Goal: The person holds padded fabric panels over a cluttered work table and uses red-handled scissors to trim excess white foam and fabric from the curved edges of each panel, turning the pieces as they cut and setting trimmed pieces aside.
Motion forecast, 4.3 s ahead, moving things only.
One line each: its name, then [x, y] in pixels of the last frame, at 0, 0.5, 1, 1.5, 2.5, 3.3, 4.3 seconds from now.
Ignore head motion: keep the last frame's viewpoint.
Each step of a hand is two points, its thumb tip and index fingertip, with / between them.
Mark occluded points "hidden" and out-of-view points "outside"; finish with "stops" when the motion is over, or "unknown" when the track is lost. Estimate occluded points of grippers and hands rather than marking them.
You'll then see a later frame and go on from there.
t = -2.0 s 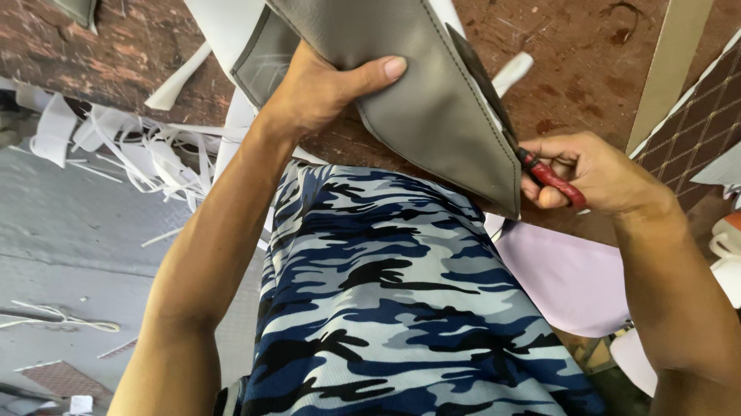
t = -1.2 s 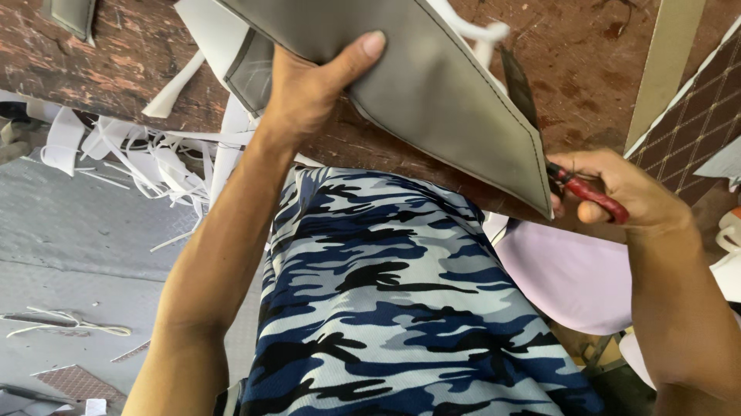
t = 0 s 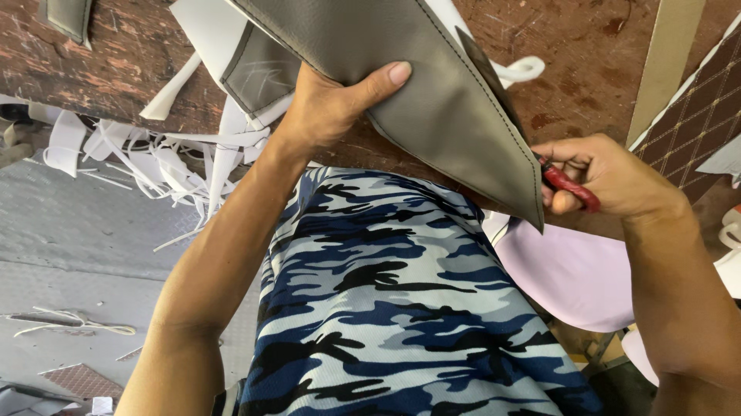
red-handled scissors: [535, 153] [522, 145] [516, 141] [511, 136] [481, 136] [468, 128] [460, 122]
long curved gray padded panel: [426, 92] [419, 84] [411, 87] [407, 86] [405, 93] [390, 71] [387, 72]
left hand: [402, 75]/[395, 37] [420, 102]/[420, 66] [434, 125]/[434, 92] [441, 141]/[445, 110] [395, 52]/outside [411, 104]/[402, 56] [388, 92]/[394, 61]
right hand: [544, 215]/[519, 160] [560, 206]/[513, 146] [562, 201]/[506, 150] [556, 195]/[495, 145] [518, 187]/[473, 166] [509, 175]/[462, 161] [469, 165]/[439, 137]

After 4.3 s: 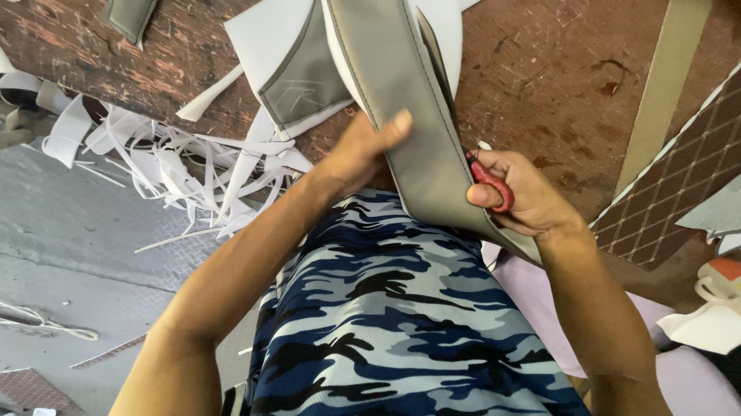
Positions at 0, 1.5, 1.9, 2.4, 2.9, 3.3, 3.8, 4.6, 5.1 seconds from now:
red-handled scissors: [468, 156] [473, 157] [472, 152] [458, 136] [469, 151] [463, 145] [455, 106] [471, 91] [513, 113]
long curved gray padded panel: [405, 104] [409, 115] [413, 119] [409, 121] [409, 123] [410, 86] [402, 77] [411, 21] [449, 52]
left hand: [406, 121]/[411, 96] [376, 11]/outside [396, 45]/[394, 15] [400, 65]/[403, 46] [413, 97]/[413, 76] [416, 104]/[417, 82] [413, 114]/[416, 91] outside outside
right hand: [473, 196]/[446, 168] [483, 193]/[446, 165] [477, 169]/[434, 152] [480, 159]/[428, 149] [443, 162]/[421, 140] [437, 148]/[420, 127] [463, 120]/[422, 110] [454, 178]/[467, 104] [515, 190]/[467, 101]

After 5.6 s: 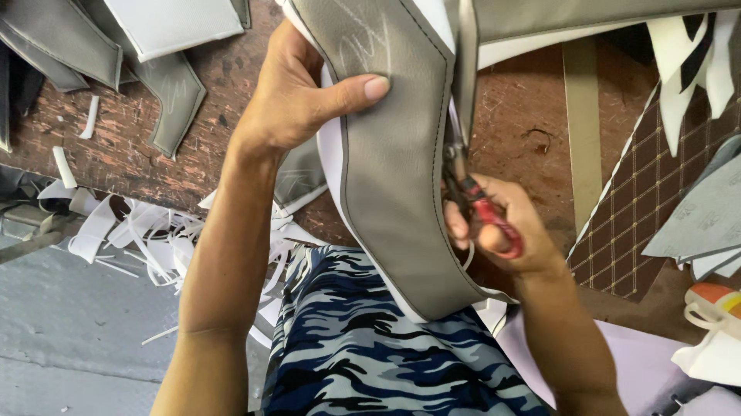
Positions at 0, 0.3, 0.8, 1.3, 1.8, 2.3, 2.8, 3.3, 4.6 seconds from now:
red-handled scissors: [459, 162] [492, 164] [507, 162] [497, 157] [492, 119] [513, 162] [524, 165] [540, 128] [484, 195]
long curved gray padded panel: [391, 150] [396, 159] [408, 170] [409, 180] [351, 172] [227, 28] [287, 96] [278, 93] [352, 66]
left hand: [379, 92]/[366, 20] [393, 121]/[392, 43] [417, 130]/[418, 49] [421, 153]/[437, 101] [319, 122]/[317, 75] [204, 45]/outside [402, 112]/[418, 87] [475, 135]/[467, 120] [439, 104]/[432, 83]
right hand: [481, 234]/[436, 184] [565, 248]/[474, 192] [551, 249]/[492, 192] [543, 224]/[482, 181] [520, 200]/[479, 148] [497, 226]/[496, 187] [493, 217]/[498, 178] [500, 163]/[507, 141] [493, 276]/[456, 213]

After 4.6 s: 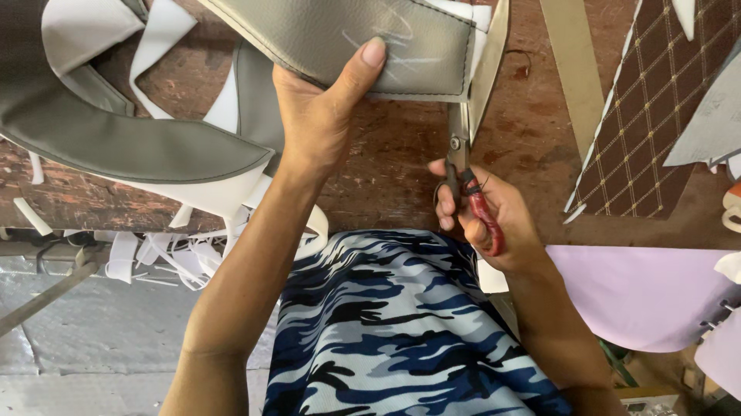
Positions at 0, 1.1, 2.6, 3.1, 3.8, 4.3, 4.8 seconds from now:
red-handled scissors: [459, 144] [460, 179] [461, 165] [446, 165] [449, 169] [455, 178] [453, 167]
long curved gray padded panel: [261, 35] [312, 68] [330, 99] [338, 95] [346, 97] [356, 102] [381, 116]
left hand: [373, 54]/[364, 28] [348, 96]/[340, 60] [353, 124]/[344, 90] [367, 133]/[357, 81] [371, 133]/[363, 82] [386, 153]/[384, 109] [368, 103]/[342, 50]
right hand: [479, 235]/[436, 169] [495, 235]/[454, 202] [498, 236]/[462, 194] [494, 227]/[441, 193] [490, 228]/[444, 193] [480, 212]/[458, 208] [476, 193]/[438, 190]

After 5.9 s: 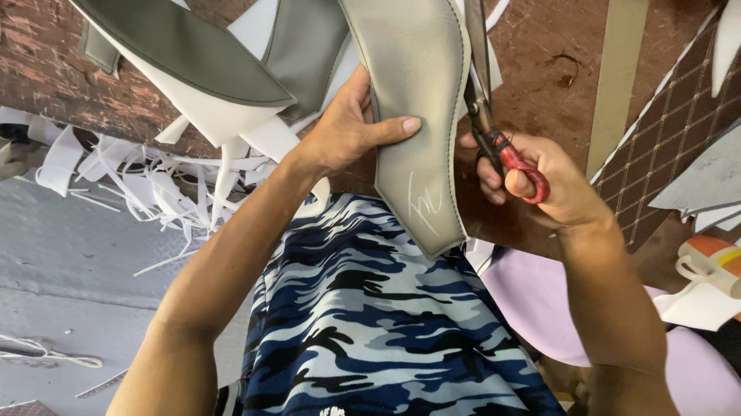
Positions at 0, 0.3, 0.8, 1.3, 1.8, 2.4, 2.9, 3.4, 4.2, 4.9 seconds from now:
red-handled scissors: [483, 116] [491, 105] [498, 96] [490, 96] [490, 91] [483, 84] [487, 100] [506, 134] [487, 145] [491, 117]
long curved gray padded panel: [415, 87] [421, 92] [430, 93] [432, 108] [441, 104] [446, 105] [444, 106] [441, 86] [420, 77] [424, 58]
left hand: [414, 128]/[406, 57] [418, 141]/[412, 70] [429, 158]/[430, 95] [435, 183]/[443, 130] [443, 199]/[455, 159] [452, 224]/[462, 196] [457, 223]/[469, 189] outside outside outside
right hand: [514, 180]/[466, 146] [532, 172]/[486, 142] [543, 152]/[495, 128] [523, 140]/[494, 128] [516, 133]/[495, 120] [506, 127]/[488, 95] [488, 137]/[485, 108] [502, 174]/[485, 119] [477, 173]/[464, 112] [511, 175]/[466, 133]

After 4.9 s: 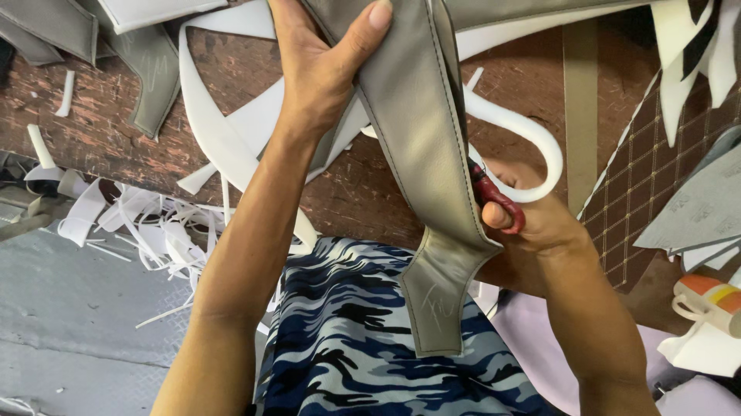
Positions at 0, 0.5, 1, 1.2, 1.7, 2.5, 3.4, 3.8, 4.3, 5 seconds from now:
red-handled scissors: [472, 168] [471, 167] [451, 188] [450, 178] [454, 166] [450, 179] [433, 184] [438, 178] [452, 162] [460, 146]
long curved gray padded panel: [411, 121] [413, 124] [391, 118] [395, 120] [401, 126] [402, 127] [387, 116] [392, 122] [394, 125] [396, 126]
left hand: [382, 24]/outside [412, 68]/outside [364, 40]/outside [373, 43]/outside [394, 71]/[373, 13] [406, 103]/[402, 56] outside [384, 41]/outside [397, 68]/[385, 10] [401, 112]/[402, 55]
right hand: [492, 216]/[453, 181] [487, 209]/[447, 171] [449, 233]/[429, 195] [478, 228]/[449, 191] [483, 204]/[444, 184] [449, 220]/[419, 178] [449, 248]/[407, 194] [453, 243]/[418, 201] [485, 231]/[428, 191] [496, 224]/[433, 176]

